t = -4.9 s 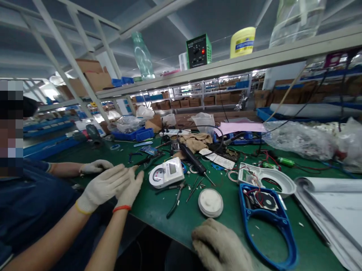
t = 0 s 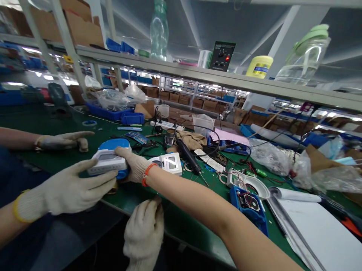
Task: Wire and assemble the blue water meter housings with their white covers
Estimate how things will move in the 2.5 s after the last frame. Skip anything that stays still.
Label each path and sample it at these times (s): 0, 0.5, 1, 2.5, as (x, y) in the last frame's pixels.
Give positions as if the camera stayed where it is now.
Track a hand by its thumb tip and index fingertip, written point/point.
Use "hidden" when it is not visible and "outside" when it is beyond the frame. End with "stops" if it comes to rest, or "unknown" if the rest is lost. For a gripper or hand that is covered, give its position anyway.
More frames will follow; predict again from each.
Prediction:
blue and white water meter with brass fitting: (143, 159) (108, 160) hidden hidden
blue meter housing: (249, 209) (249, 209) (249, 209) (218, 209)
white meter cover with round opening: (248, 183) (248, 183) (248, 184) (238, 188)

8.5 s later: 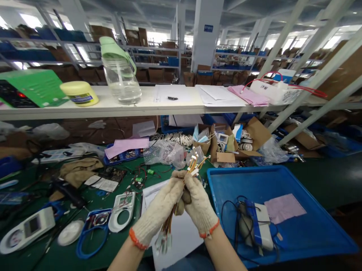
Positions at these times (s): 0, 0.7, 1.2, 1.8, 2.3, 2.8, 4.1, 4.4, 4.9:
bundle of wires with white connectors: (180, 192) (193, 187) (190, 192) (185, 189) (198, 203) (197, 194) (191, 202) (191, 202) (225, 205)
single red and yellow connector wire: hidden hidden (172, 195) (176, 191) (176, 194) (167, 204) (171, 208) (171, 209) (169, 206)
left hand: (183, 183)/(186, 184) (177, 200)/(179, 193) (163, 195)/(163, 195) (175, 198)/(174, 196) (157, 201)/(157, 203) (144, 215)/(146, 214) (179, 171)/(177, 177) (177, 173)/(177, 179) (167, 201)/(166, 202)
right hand: (188, 173)/(177, 175) (205, 177)/(196, 175) (201, 175)/(194, 178) (185, 192)/(182, 183) (197, 183)/(194, 184) (195, 180)/(197, 175) (184, 189)/(180, 187) (185, 188)/(184, 193) (225, 180)/(227, 181)

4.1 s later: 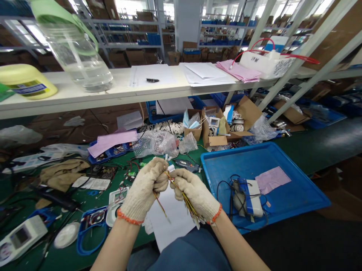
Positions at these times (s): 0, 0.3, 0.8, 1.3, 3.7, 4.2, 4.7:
round white dial module: (67, 235) (67, 235) (67, 235) (67, 235) (67, 235) (59, 245) (37, 270)
bundle of wires with white connectors: (182, 192) (183, 192) (219, 188) (236, 117) hidden hidden hidden
single red and yellow connector wire: (159, 202) (161, 202) (163, 196) (144, 215) (65, 212) (63, 221) (35, 242)
left hand: (165, 162)/(166, 169) (164, 164)/(166, 170) (159, 193)/(159, 193) (143, 211)/(143, 211) (59, 226)/(66, 223) (51, 232)/(57, 228) (25, 261)/(34, 252)
right hand: (175, 180)/(171, 178) (175, 179)/(175, 183) (218, 164)/(220, 164) (238, 115)/(240, 115) unknown

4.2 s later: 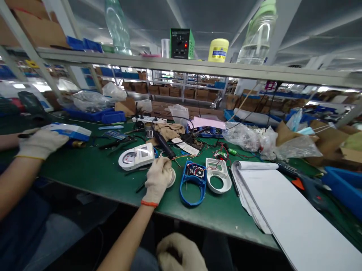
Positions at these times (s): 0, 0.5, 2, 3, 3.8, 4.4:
round white dial module: (170, 177) (166, 182) (186, 194) (180, 197) (183, 206) (196, 211)
single red and yellow connector wire: (178, 157) (171, 156) (207, 196) (211, 209) (225, 216) (239, 216)
left hand: (170, 161)/(170, 162) (161, 167)/(161, 166) (181, 197)/(178, 194) (177, 201)/(163, 182) (176, 210)/(173, 195) (187, 212)/(186, 200)

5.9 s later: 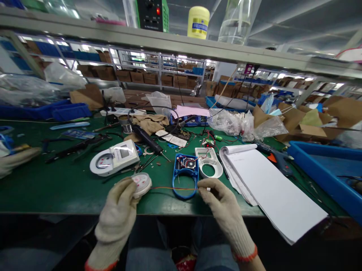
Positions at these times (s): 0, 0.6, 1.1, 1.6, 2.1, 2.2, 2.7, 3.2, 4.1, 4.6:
blue meter housing: (186, 174) (186, 174) (189, 165) (184, 171) (184, 173) (185, 175) (185, 168) (185, 168) (185, 172) (184, 172)
single red and yellow connector wire: (176, 189) (180, 198) (167, 187) (179, 185) (182, 188) (186, 189) (192, 192) (191, 190) hidden hidden
left hand: (135, 192)/(136, 183) (172, 199)/(178, 197) (159, 196)/(161, 192) (170, 195)/(173, 190) (164, 192)/(164, 187) (171, 191)/(172, 182) (188, 191)/(196, 188) (187, 192)/(195, 192) (183, 183)/(183, 186) (180, 183)/(177, 185)
right hand: (202, 188)/(200, 186) (188, 195)/(185, 194) (196, 182)/(193, 181) (193, 182)/(189, 175) (194, 175)/(191, 174) (199, 176)/(194, 176) (200, 183)/(197, 184) (197, 186)/(193, 187) (200, 180)/(195, 176) (197, 189)/(193, 179)

